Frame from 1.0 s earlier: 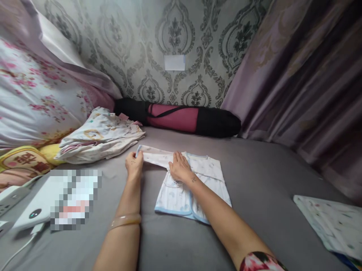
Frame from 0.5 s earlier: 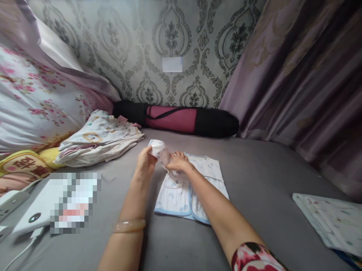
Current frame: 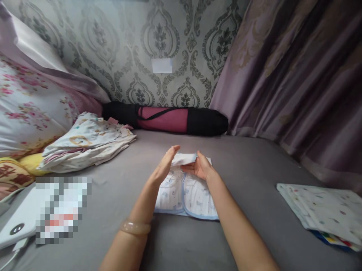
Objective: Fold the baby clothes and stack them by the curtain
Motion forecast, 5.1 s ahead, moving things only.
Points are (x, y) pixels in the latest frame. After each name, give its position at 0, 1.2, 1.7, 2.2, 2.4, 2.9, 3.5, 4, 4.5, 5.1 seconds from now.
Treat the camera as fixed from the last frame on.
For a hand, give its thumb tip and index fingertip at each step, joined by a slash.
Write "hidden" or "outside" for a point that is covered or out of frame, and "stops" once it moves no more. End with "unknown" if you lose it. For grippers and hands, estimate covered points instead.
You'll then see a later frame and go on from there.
left hand: (172, 148)/(178, 148) (169, 164)/(170, 157) (160, 166)/(161, 159) (158, 165)/(159, 158) (158, 165)/(159, 158) (168, 166)/(171, 158) (171, 168)/(176, 161) (178, 170)/(176, 162) (178, 172)/(176, 165) (152, 200)/(160, 189)
right hand: (197, 151)/(185, 157) (195, 161)/(195, 157) (178, 168)/(178, 159) (162, 163)/(165, 154) (161, 164)/(165, 155) (178, 163)/(180, 155) (191, 160)/(192, 152) (194, 165)/(195, 158) (190, 229)/(186, 204) (227, 232)/(226, 239)

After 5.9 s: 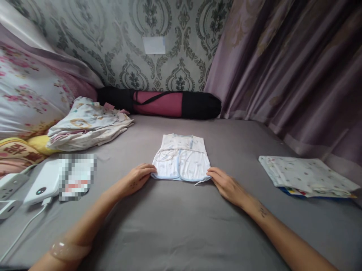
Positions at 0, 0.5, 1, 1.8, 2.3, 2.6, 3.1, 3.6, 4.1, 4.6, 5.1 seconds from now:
left hand: (150, 173)/(158, 173) (153, 171)/(162, 167) (154, 169)/(166, 166) (162, 164)/(165, 164) (163, 149)/(166, 151) (164, 148)/(167, 149) (164, 146)/(163, 147) (167, 145)/(165, 143) (186, 161)/(183, 149) (186, 162)/(183, 150) (175, 156)/(173, 149)
right hand: (214, 179)/(204, 176) (213, 176)/(201, 171) (215, 173)/(200, 170) (213, 165)/(209, 163) (208, 151)/(205, 148) (207, 150)/(205, 149) (207, 150)/(208, 149) (211, 147)/(209, 145) (186, 165)/(183, 153) (187, 165)/(183, 153) (177, 159)/(178, 150)

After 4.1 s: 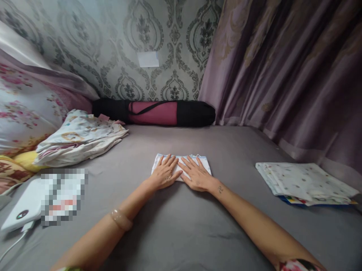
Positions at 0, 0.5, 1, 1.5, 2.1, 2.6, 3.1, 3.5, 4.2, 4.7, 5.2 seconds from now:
left hand: (181, 171)/(179, 159) (181, 173)/(178, 160) (170, 167)/(169, 160) (170, 166)/(170, 159) (178, 164)/(178, 158) (181, 169)/(180, 160) (174, 168)/(171, 158) (168, 166)/(166, 157) (160, 165)/(162, 158) (157, 163)/(160, 157) (154, 163)/(160, 158)
right hand: (181, 176)/(178, 163) (182, 176)/(179, 164) (172, 170)/(174, 160) (175, 169)/(173, 159) (183, 167)/(180, 157) (183, 171)/(180, 160) (190, 169)/(188, 158) (193, 168)/(193, 156) (187, 167)/(186, 157) (176, 168)/(175, 157) (170, 168)/(169, 160)

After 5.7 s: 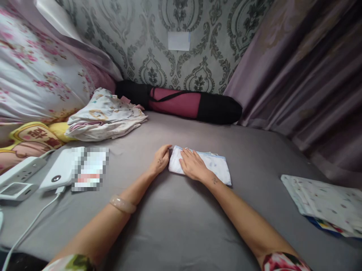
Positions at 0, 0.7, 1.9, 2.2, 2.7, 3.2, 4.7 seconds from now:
white baby shirt with blue trim: (199, 165) (199, 165) (198, 166) (197, 165) (200, 164) (208, 144) (200, 168)
left hand: (168, 150)/(173, 147) (175, 151)/(176, 147) (190, 156)/(193, 154) (184, 154)/(185, 149) (185, 152)/(185, 150) (188, 137)/(188, 136) (197, 166)/(196, 155)
right hand: (180, 161)/(180, 152) (187, 163)/(186, 152) (212, 157)/(206, 149) (213, 159)/(210, 155) (217, 157)/(213, 155) (231, 149)/(226, 146) (199, 167)/(197, 155)

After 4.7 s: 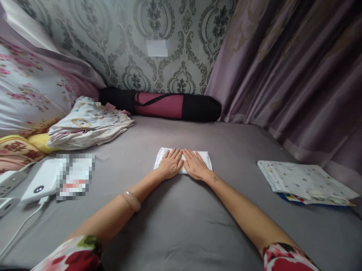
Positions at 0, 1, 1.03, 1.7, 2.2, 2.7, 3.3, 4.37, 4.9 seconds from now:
left hand: (182, 161)/(182, 152) (174, 158)/(173, 150) (173, 158)/(172, 149) (164, 154)/(166, 148) (160, 151)/(163, 146) (159, 150)/(163, 146) (161, 150)/(163, 146) (164, 157)/(158, 157) (169, 158)/(162, 159)
right hand: (185, 162)/(183, 152) (192, 159)/(193, 151) (193, 159)/(194, 150) (190, 158)/(191, 150) (178, 161)/(177, 152) (168, 160)/(168, 150) (157, 160)/(159, 150) (210, 160)/(210, 164) (201, 162)/(203, 164)

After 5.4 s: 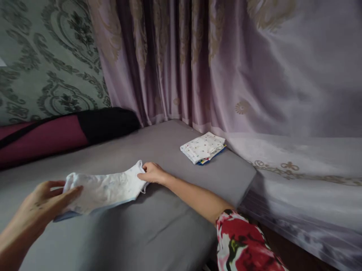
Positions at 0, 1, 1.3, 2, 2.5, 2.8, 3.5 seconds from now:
white baby shirt with blue trim: (103, 190) (205, 139) (208, 139) (205, 144) stops
right hand: (139, 177)/(140, 176) (216, 132)/(214, 131) (218, 129)/(216, 128) (218, 136)/(218, 135) (205, 133)/(206, 133) (201, 134)/(205, 134) (194, 141)/(198, 137)

